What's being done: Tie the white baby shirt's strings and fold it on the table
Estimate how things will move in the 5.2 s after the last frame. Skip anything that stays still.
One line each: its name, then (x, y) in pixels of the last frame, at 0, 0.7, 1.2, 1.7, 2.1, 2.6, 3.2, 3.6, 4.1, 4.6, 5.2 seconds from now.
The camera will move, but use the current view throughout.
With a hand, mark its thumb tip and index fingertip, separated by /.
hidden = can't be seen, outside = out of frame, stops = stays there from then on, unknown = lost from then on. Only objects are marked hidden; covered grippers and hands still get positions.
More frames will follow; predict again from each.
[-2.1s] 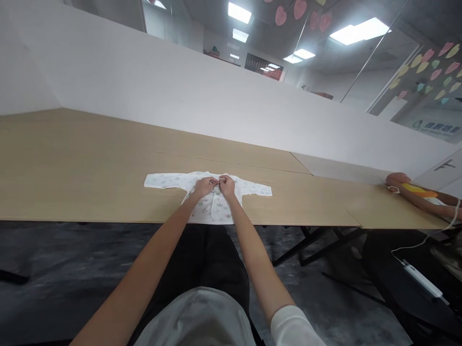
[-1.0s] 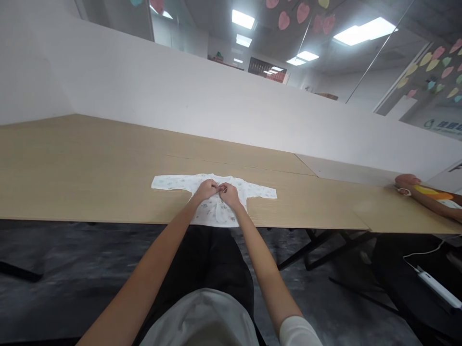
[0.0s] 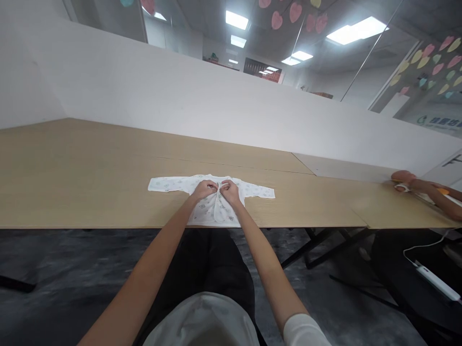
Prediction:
left hand: (216, 190)/(218, 190) (220, 190)/(219, 188) (216, 199)/(216, 200) (215, 200)/(216, 201) (216, 200)/(218, 200) (218, 201)/(218, 200) (217, 201)/(218, 200) (213, 188)/(217, 189) (216, 182)/(218, 181) stops
right hand: (223, 191)/(221, 184) (224, 186)/(222, 181) (222, 200)/(219, 201) (221, 200)/(220, 202) (221, 199)/(218, 201) (222, 200)/(218, 198) (226, 201)/(222, 195) (228, 187)/(227, 184) (222, 183)/(219, 185) stops

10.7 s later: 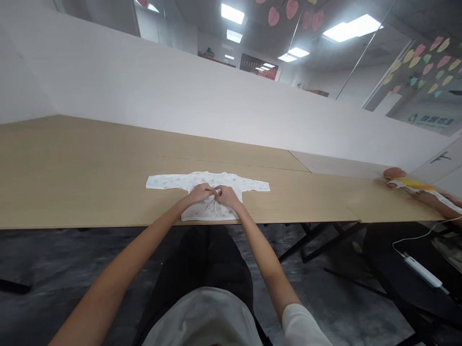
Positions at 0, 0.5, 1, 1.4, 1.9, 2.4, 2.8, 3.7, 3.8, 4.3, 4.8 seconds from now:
left hand: (211, 192)/(216, 196) (214, 198)/(217, 199) (215, 195)/(217, 197) (215, 196)/(215, 200) (211, 197)/(217, 191) (196, 186)/(198, 181) (183, 182)/(186, 176) (163, 190)/(166, 192) (160, 195)/(163, 198) (139, 191)/(142, 188) unknown
right hand: (216, 198)/(213, 191) (221, 198)/(217, 192) (221, 198)/(216, 191) (219, 198)/(217, 195) (219, 198)/(215, 200) (233, 181)/(231, 185) (241, 182)/(241, 180) (253, 192)/(254, 194) (255, 197)/(255, 200) (274, 196)/(271, 192) (278, 191)/(274, 191)

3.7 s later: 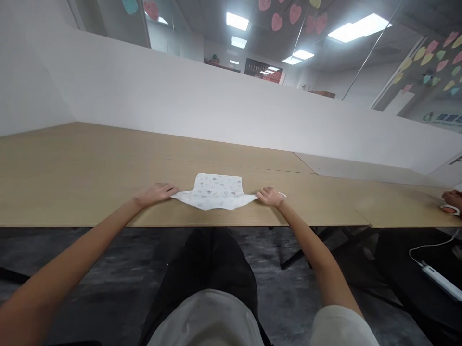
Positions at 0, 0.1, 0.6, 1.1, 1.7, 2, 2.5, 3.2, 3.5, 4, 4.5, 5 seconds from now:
left hand: (170, 193)/(173, 195) (166, 197)/(170, 200) (148, 194)/(150, 190) unknown
right hand: (257, 194)/(258, 197) (260, 200)/(259, 202) (278, 198)/(276, 194) (283, 194)/(279, 193) (219, 193)/(214, 187) (214, 197)/(210, 192) (204, 204)/(204, 200) (233, 197)/(235, 191) (236, 199)/(236, 195) (249, 217)/(239, 210) (249, 201)/(245, 199) (240, 187)/(239, 187)

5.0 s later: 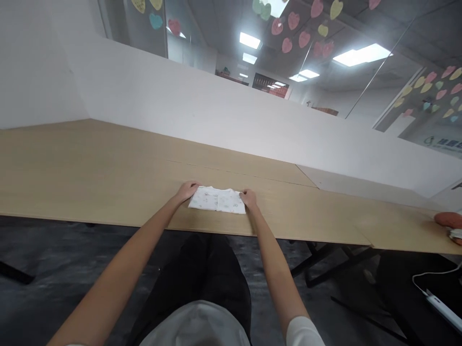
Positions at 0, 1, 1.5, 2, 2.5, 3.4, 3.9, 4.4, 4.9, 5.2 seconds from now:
white patterned baby shirt: (217, 200) (218, 200) (218, 200) (218, 200) (233, 165) (218, 205) (217, 203) (216, 207) stops
left hand: (200, 186)/(201, 189) (201, 190)/(199, 189) (200, 190)/(200, 189) (200, 189)/(199, 189) (209, 140)/(206, 140) unknown
right hand: (241, 194)/(240, 194) (242, 193)/(240, 193) (242, 194)/(240, 193) (242, 193)/(240, 193) (271, 147)/(273, 154) (257, 198)/(254, 195) (264, 187)/(266, 189) (270, 190)/(265, 184) (223, 191)/(220, 191) (224, 190)/(221, 190)

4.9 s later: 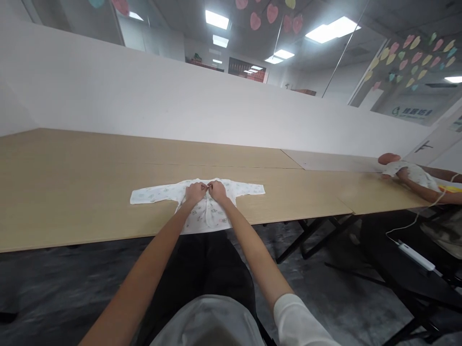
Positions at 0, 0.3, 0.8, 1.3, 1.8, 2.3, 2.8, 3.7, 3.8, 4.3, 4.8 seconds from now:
right hand: (211, 187)/(207, 188) (212, 186)/(208, 187) (211, 186)/(208, 188) (215, 184)/(212, 181) (213, 194)/(208, 190) (212, 196)/(209, 190) (211, 194)/(213, 189) (214, 193)/(214, 187) (215, 192)/(214, 187) (214, 206)/(211, 209) (216, 205)/(214, 210)

